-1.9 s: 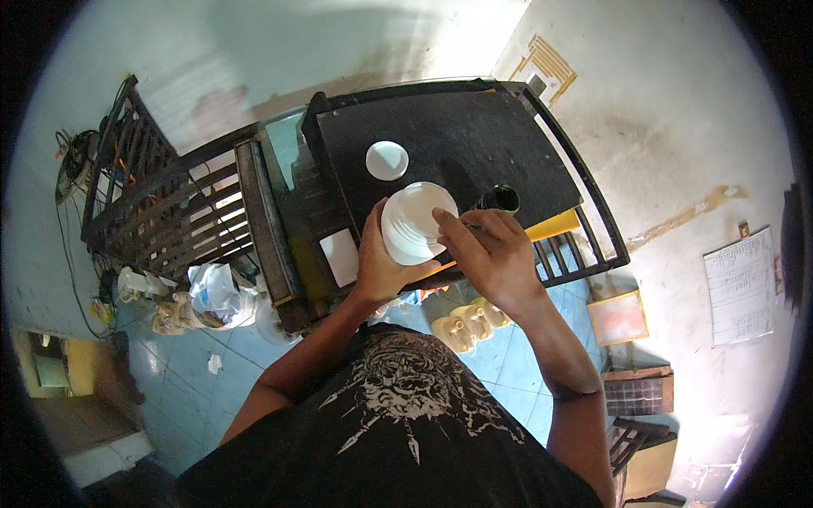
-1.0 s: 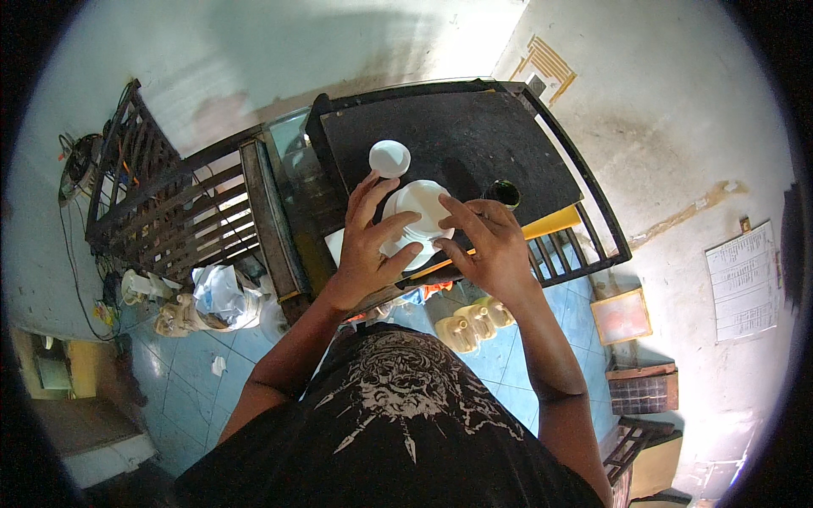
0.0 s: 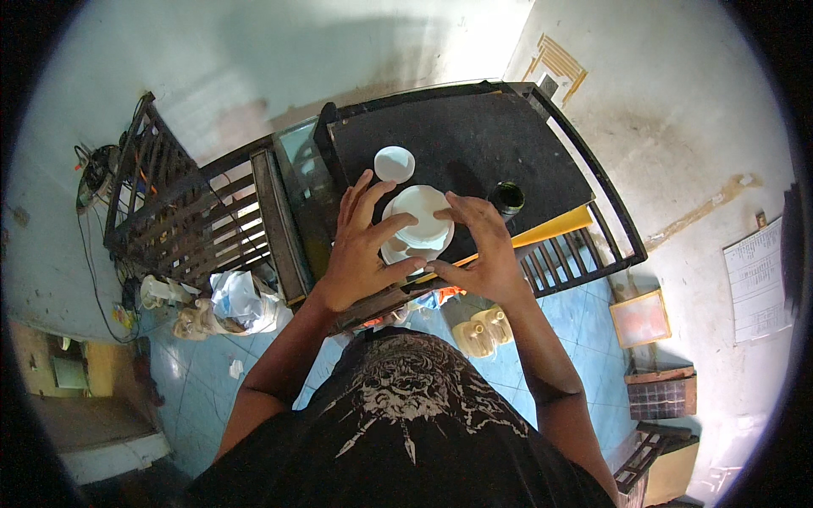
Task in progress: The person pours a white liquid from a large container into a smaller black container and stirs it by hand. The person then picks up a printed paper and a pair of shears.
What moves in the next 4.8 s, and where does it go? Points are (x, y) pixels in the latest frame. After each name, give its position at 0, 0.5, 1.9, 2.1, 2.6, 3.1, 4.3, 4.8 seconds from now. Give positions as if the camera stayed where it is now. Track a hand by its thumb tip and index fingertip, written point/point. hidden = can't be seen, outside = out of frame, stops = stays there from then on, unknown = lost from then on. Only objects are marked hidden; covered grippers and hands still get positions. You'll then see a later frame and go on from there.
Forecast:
left hand: (417, 261)/(411, 220) (424, 264)/(407, 217) (429, 263)/(408, 211) (430, 263)/(407, 211) (429, 263)/(406, 210) (427, 261)/(404, 208) (383, 167)/(362, 129) (388, 181)/(390, 141)
right hand: (433, 265)/(446, 196) (422, 267)/(440, 185) (494, 188)/(415, 156) (491, 195)/(426, 155) (497, 227)/(468, 163) (529, 257)/(486, 202) (573, 301)/(542, 277) (544, 323)/(520, 309)

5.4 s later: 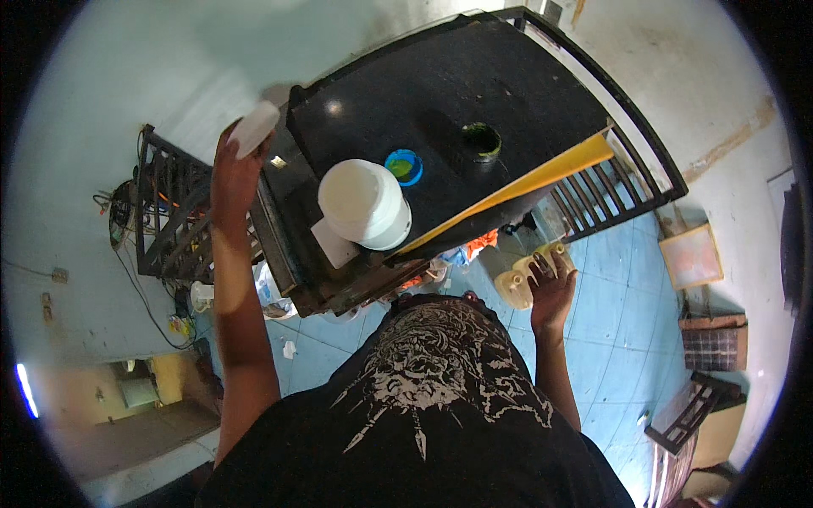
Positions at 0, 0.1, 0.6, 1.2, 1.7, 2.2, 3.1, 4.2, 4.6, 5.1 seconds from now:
white plastic jar: (366, 206) (366, 206) (366, 206) (366, 206) (366, 206) (366, 206) (372, 201) (383, 340) (386, 309) (373, 280)
white jar lid: (254, 130) (238, 168) (253, 215) (344, 190) (355, 189) (362, 192) (346, 177) (379, 334) (374, 298) (353, 269)
left hand: (231, 139)/(245, 116) (211, 178)/(231, 142) (299, 242)/(269, 167) (362, 221)/(363, 152) (368, 217)/(371, 139) (371, 214)/(372, 142) (390, 222)/(332, 180) (393, 358)/(365, 330) (397, 312)/(366, 299) (381, 277)/(363, 274)
right hand: (576, 270)/(550, 251) (579, 265)/(551, 238) (540, 242)/(513, 205) (559, 276)/(536, 240) (552, 264)/(528, 237) (553, 253)/(528, 232) (583, 266)/(554, 244) (528, 383)/(509, 371) (534, 348)/(520, 346) (494, 364)/(487, 365)

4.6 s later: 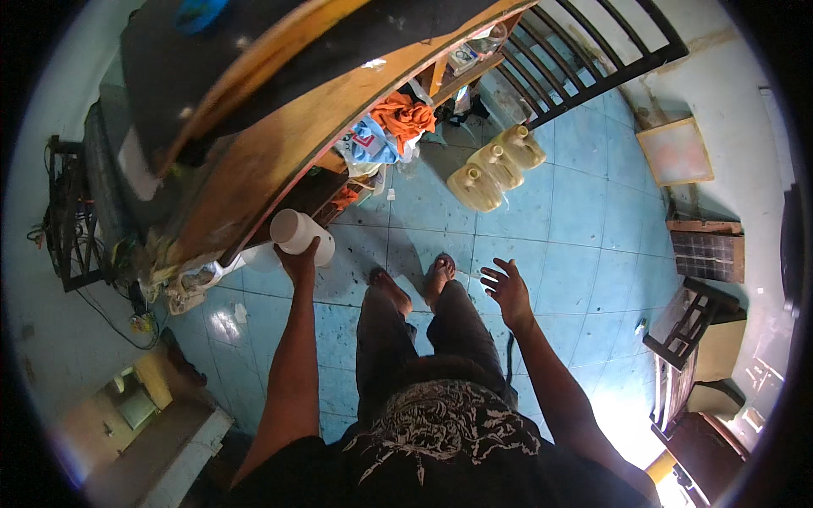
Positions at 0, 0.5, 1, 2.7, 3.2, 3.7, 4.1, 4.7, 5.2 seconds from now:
white plastic jar: (306, 239) (295, 204) (276, 196) hidden (286, 190) stops
white jar lid: (288, 229) (257, 202) (242, 206) hidden (273, 192) stops
orange rag: hidden hidden hidden hidden (351, 140) (410, 223) (447, 246) (437, 286) (410, 414)
left hand: (318, 239)/(278, 232) (295, 200)/(275, 203) (285, 193)/(279, 205) (317, 85)/(327, 77) (326, 146)/(333, 147) (405, 198)/(416, 204) (410, 230)/(439, 234) (410, 282)/(442, 281) (408, 417)/(398, 395)
right hand: (512, 260)/(491, 260) (461, 287)/(453, 288) (469, 311)/(457, 310) (473, 326)/(464, 322) (447, 300)/(437, 302) (415, 173)/(409, 170) (455, 260)/(456, 252) (433, 347)/(438, 318) (428, 401)/(400, 391)

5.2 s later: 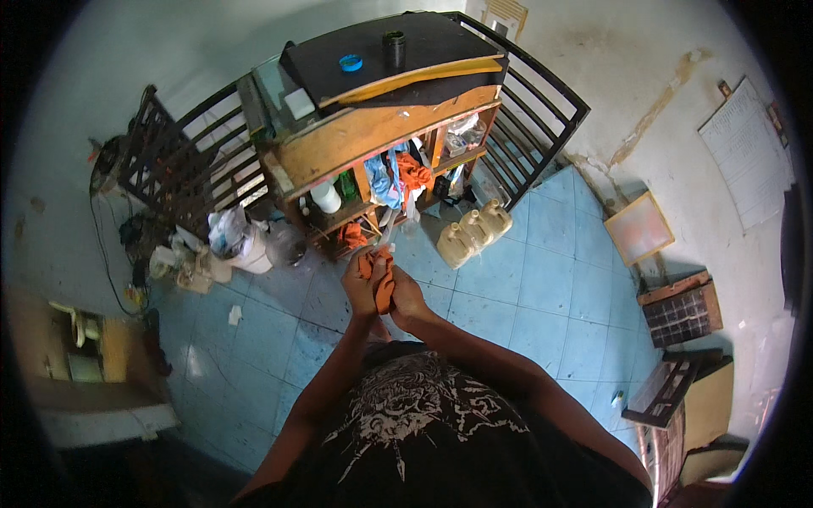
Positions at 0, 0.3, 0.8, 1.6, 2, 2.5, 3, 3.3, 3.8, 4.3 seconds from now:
orange rag: (379, 277) (396, 344) (328, 428) outside outside (368, 501) (356, 487) (364, 455) (373, 503) (280, 397)
left hand: (379, 259)/(375, 249) (393, 322)/(396, 325) (297, 406)/(311, 397) outside outside/(343, 507) (346, 492)/(359, 484) (345, 488)/(338, 489) (357, 450)/(349, 451) (364, 492)/(353, 490) (275, 381)/(279, 383)
right hand: (393, 265)/(375, 265) (404, 343)/(396, 329) (366, 443)/(352, 431) outside outside outside (356, 465)/(345, 477) (362, 443)/(361, 464) (395, 372)/(390, 371) (359, 336)/(355, 344)

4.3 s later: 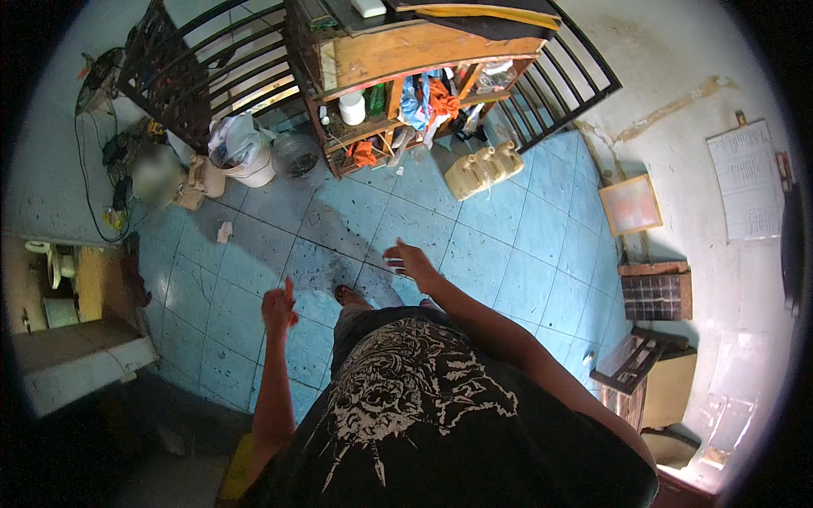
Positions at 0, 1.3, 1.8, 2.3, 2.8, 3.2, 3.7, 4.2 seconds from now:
orange rag: (291, 311) (510, 272) (492, 258) (488, 259) (491, 240) (487, 248) stops
left hand: (288, 293)/(290, 296) (437, 201)/(434, 207) (411, 107)/(408, 109) (396, 113)/(393, 113) (409, 108)/(388, 96) (433, 99)/(412, 93) (408, 99)/(407, 101) (394, 109)/(383, 97)
right hand: (396, 245)/(387, 254) (513, 266)/(503, 264) (489, 253)/(486, 260) (484, 257)/(485, 261) (488, 235)/(487, 242) (486, 246)/(485, 252) stops

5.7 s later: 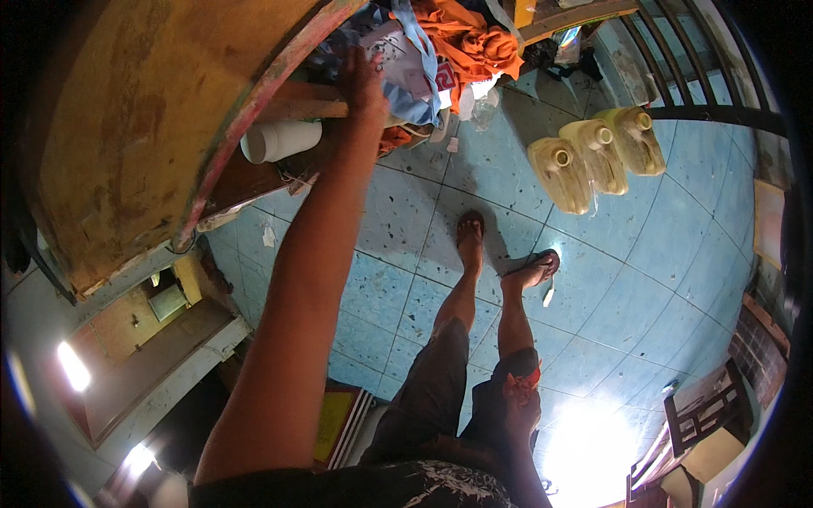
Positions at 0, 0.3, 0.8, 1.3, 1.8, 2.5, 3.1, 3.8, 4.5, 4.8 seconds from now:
orange rag: (522, 382) (520, 382) (521, 382) (524, 381) (523, 387) (544, 316) (551, 374) (533, 429) (570, 372) (550, 171)
bundle of orange, blue and black rags: (462, 42) (462, 42) (462, 42) (500, 44) (464, 44) (527, 176) (533, 290) (494, 376) (533, 299) (504, 99)
printed paper sheet: hidden hidden hidden hidden hidden outside outside outside (383, 145) (345, 180)
left hand: (353, 50)/(354, 47) (392, 76)/(388, 74) (429, 40)/(389, 26) (491, 17)/outside (452, 5)/outside (522, 246)/(516, 215) (489, 200)/(488, 189) (407, 13)/(402, 22) (361, 185)/(358, 182) (346, 216)/(343, 214)
right hand: (511, 388)/(523, 387) (509, 388)/(521, 386) (506, 387)/(517, 384) (510, 386)/(523, 380) (514, 393)/(522, 386) (559, 322)/(538, 309) (552, 324)/(536, 308) (530, 395)/(519, 389) (558, 283)/(543, 276) (493, 67)/(479, 73)

